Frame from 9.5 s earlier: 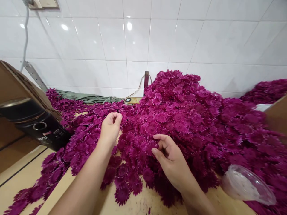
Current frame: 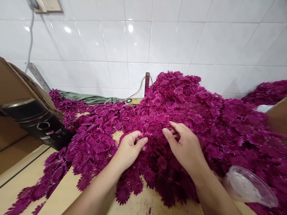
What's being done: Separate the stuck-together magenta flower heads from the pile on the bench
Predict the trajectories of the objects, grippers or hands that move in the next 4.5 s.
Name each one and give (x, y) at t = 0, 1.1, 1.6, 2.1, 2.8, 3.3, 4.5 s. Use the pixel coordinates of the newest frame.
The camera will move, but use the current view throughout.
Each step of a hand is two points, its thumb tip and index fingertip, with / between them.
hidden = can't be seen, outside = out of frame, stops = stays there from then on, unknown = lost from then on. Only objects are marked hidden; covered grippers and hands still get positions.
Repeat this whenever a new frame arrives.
clump of magenta flower heads: hidden (150, 122) (144, 128) (138, 135) (140, 132) hidden hidden
left hand: (149, 139)/(144, 146) (143, 128)/(142, 132) (144, 125)/(137, 137) (139, 127)/(132, 138) (137, 124)/(133, 136) (132, 125)/(133, 122) (129, 141)/(129, 140)
right hand: (164, 129)/(164, 123) (142, 130)/(148, 117) (137, 133)/(142, 132) (136, 138)/(143, 147) (142, 135)/(149, 144) (182, 114)/(179, 106) (131, 147)/(130, 142)

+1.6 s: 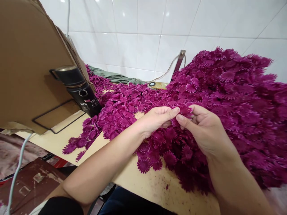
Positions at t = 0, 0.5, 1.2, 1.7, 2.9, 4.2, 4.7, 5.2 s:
clump of magenta flower heads: (184, 112) (175, 117) (177, 115) hidden hidden hidden hidden hidden
stuck-together magenta flower heads: hidden hidden hidden hidden (164, 124) (179, 127) (174, 129) hidden
left hand: (183, 108)/(172, 119) (181, 109)/(164, 119) (179, 104)/(166, 117) (161, 107)/(162, 104) (161, 122)/(160, 121) (181, 123)/(175, 132) (184, 122)/(185, 110) (175, 103)/(192, 97)
right hand: (174, 115)/(178, 115) (172, 120)/(177, 131) (179, 118)/(184, 129) (232, 106)/(229, 95) (163, 128)/(159, 124) (185, 122)/(184, 134) (195, 112)/(199, 97) (196, 107)/(181, 96)

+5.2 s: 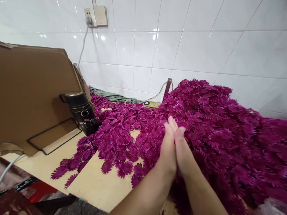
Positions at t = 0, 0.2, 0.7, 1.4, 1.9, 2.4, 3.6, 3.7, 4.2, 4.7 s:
left hand: (163, 124)/(176, 118) (167, 120)/(178, 117) (181, 124)/(185, 117) (162, 114)/(172, 111) (162, 117)/(169, 113) (157, 118)/(166, 113) (168, 139)/(163, 126) (157, 127)/(163, 123) (169, 130)/(162, 120) unknown
right hand: (176, 128)/(168, 117) (184, 123)/(171, 116) (191, 113)/(175, 109) (184, 116)/(162, 108) (178, 116)/(161, 112) (165, 126)/(161, 111) (180, 119)/(165, 117) (169, 124)/(160, 116) (175, 122)/(161, 115) (172, 121)/(160, 111)

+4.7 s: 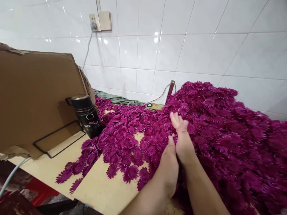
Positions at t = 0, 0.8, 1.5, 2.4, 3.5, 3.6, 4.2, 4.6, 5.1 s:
stuck-together magenta flower heads: hidden (159, 147) (161, 142) (164, 144) (172, 141) (171, 139) (170, 141) (187, 164) (185, 153)
right hand: (179, 125)/(166, 115) (163, 152)/(154, 140) (163, 142)/(161, 143) (170, 140)/(170, 151) (174, 143)/(175, 150) (172, 143)/(174, 151) (170, 143)/(172, 147) (188, 171)/(183, 167) (186, 154)/(188, 151)

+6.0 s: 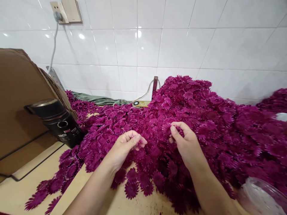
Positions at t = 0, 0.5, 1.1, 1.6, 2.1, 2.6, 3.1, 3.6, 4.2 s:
stuck-together magenta flower heads: (168, 128) (153, 136) (152, 131) (152, 134) (170, 124) (164, 136) (153, 139) (146, 146) (145, 146)
left hand: (144, 135)/(142, 142) (149, 139)/(149, 135) (154, 135)/(149, 132) (156, 137)/(149, 137) (141, 132)/(136, 138) (143, 136)/(138, 137) (152, 137)/(151, 136) (149, 133)/(147, 136) (142, 125)/(155, 139)
right hand: (168, 126)/(169, 128) (157, 134)/(159, 132) (158, 129)/(158, 131) (150, 137)/(152, 136) (173, 123)/(175, 126) (162, 136)/(163, 134) (155, 135)/(159, 145) (147, 144)/(144, 144) (147, 149)/(143, 150)

